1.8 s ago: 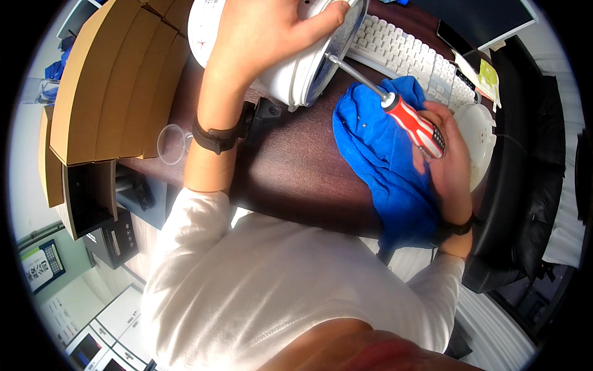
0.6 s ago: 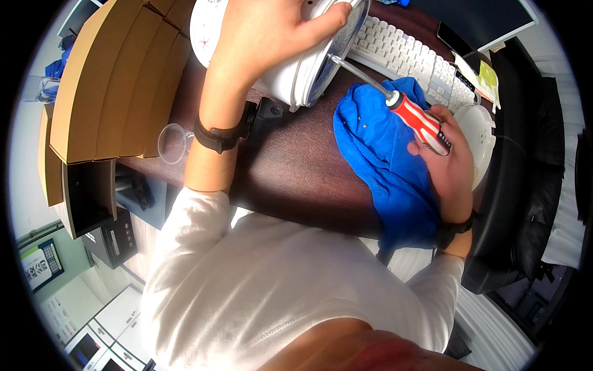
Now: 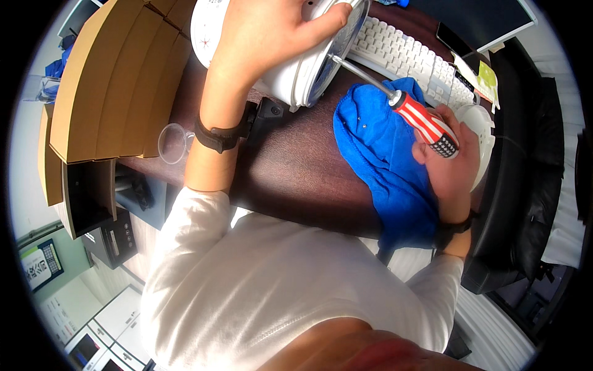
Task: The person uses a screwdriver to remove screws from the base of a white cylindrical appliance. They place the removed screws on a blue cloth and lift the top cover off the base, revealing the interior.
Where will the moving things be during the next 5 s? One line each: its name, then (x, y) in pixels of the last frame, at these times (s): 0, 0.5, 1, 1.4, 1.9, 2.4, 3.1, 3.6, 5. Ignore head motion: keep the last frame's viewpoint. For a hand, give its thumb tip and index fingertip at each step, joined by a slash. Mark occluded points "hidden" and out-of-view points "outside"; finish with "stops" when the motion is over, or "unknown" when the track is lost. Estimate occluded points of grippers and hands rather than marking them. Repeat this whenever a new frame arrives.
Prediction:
right hand: (428, 130)/(426, 106) (450, 119)/(424, 106) (452, 127)/(433, 99) (463, 117)/(434, 107) (462, 123)/(444, 101) (447, 120)/(426, 110) (451, 117)/(433, 104) (451, 116)/(430, 103) (455, 111)/(428, 105)

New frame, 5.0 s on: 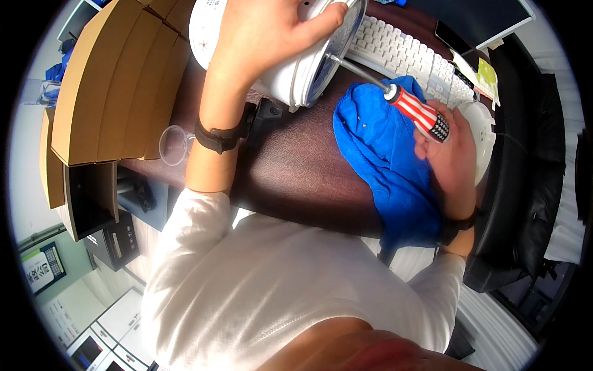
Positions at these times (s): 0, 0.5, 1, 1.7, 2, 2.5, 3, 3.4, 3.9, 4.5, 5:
flag-pattern screwdriver: (396, 96) (393, 94) (398, 92) (399, 97) (398, 94) (400, 96) (398, 97) (401, 99) (414, 131) (426, 134) (429, 137)
small metal screw: (327, 56) (328, 56) (330, 56) (328, 56) (328, 56) (329, 56) (329, 57) (329, 61) (364, 121) (377, 114) (364, 124)
right hand: (454, 108)/(427, 103) (441, 108)/(423, 99) (448, 117)/(435, 102) (452, 120)/(439, 101) (446, 116)/(431, 100) (452, 122)/(439, 104) (443, 124)/(436, 104) (450, 126)/(442, 107) (442, 135)/(444, 126) (448, 149)/(455, 135) (452, 154)/(459, 140)

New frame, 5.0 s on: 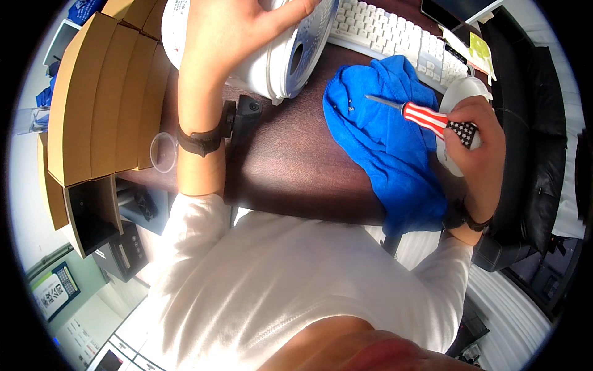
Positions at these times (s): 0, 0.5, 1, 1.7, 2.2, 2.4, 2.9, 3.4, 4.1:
flag-pattern screwdriver: (422, 116) (365, 108) (360, 118) (364, 123) (366, 117) (367, 115) (372, 113) (405, 98) (387, 105)
white cylindrical appliance: (250, 34) (248, 34) (250, 30) (264, 27) (264, 32) (262, 32) (265, 31) (263, 29) (258, 35)
left hand: outside outside (314, 25)/outside (304, 34)/outside (333, 10)/outside (334, 4)/outside (331, 29)/outside (334, 25)/outside (334, 32)/outside
right hand: (449, 132)/(454, 116) (417, 106)/(399, 102) (411, 123)/(392, 119) (413, 128)/(394, 120) (416, 126)/(398, 119) (418, 126)/(399, 117) (424, 131)/(404, 118) (466, 121)/(443, 103) (445, 124)/(425, 110)

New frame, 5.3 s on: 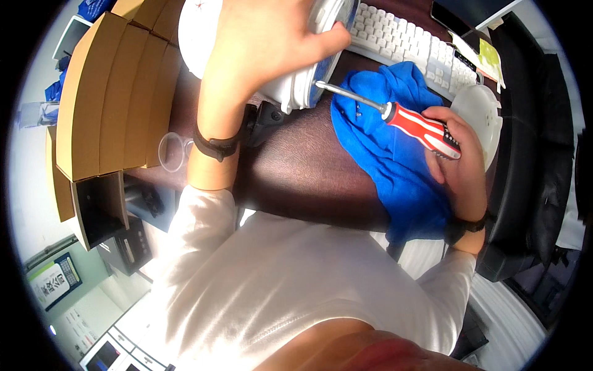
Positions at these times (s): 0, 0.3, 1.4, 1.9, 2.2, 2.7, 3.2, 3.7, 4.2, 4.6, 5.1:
flag-pattern screwdriver: (392, 113) (393, 108) (384, 111) (387, 104) (391, 100) (391, 100) (384, 101) (383, 112) (386, 109) (391, 109) (391, 107)
right hand: (452, 117)/(422, 118) (455, 104)/(427, 109) (452, 118)/(429, 118) (461, 112)/(439, 96) (441, 129)/(465, 88) (458, 118)/(456, 85) (452, 104)/(436, 79) (447, 108)/(421, 101) (456, 111)/(434, 98) (451, 128)/(456, 83) (446, 122)/(441, 88)

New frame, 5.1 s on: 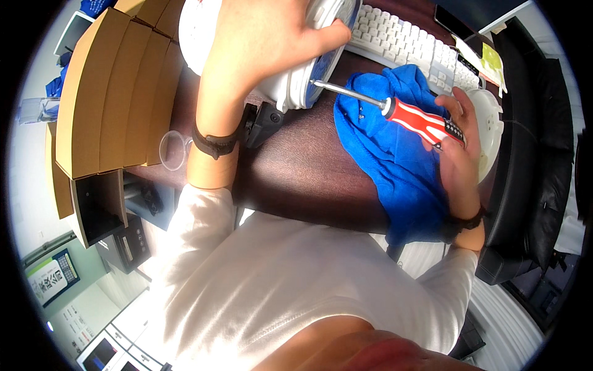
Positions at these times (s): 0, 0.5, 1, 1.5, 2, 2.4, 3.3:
right hand: (449, 126)/(443, 92) (448, 118)/(429, 103) (445, 116)/(427, 101) (435, 123)/(414, 117) (449, 110)/(427, 109) (463, 115)/(436, 102) (438, 125)/(421, 118)

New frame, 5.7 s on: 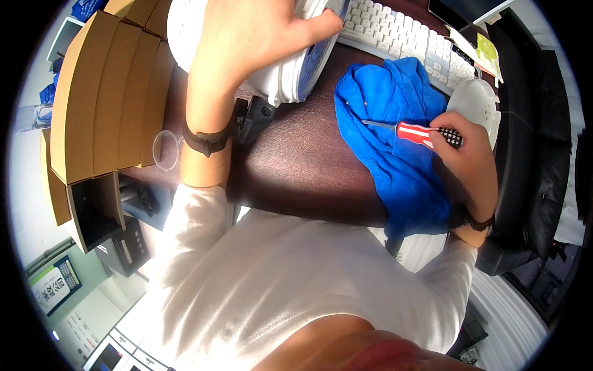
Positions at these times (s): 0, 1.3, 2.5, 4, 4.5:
flag-pattern screwdriver: (413, 133) (441, 96) (442, 92) (473, 78) (394, 114)
white cylindrical appliance: (256, 36) (256, 30) (262, 30) (273, 25) (272, 28)
small metal screw: (362, 122) (364, 56) (365, 49) hidden hidden
left hand: (332, 19)/outside (357, 55)/(360, 31) (364, 59)/(365, 44) (396, 89)/(401, 71) (342, 21)/outside
right hand: (437, 132)/(439, 128) (487, 112)/(476, 105) (488, 113)/(477, 101) (516, 106)/(503, 93) (428, 127)/(421, 115)

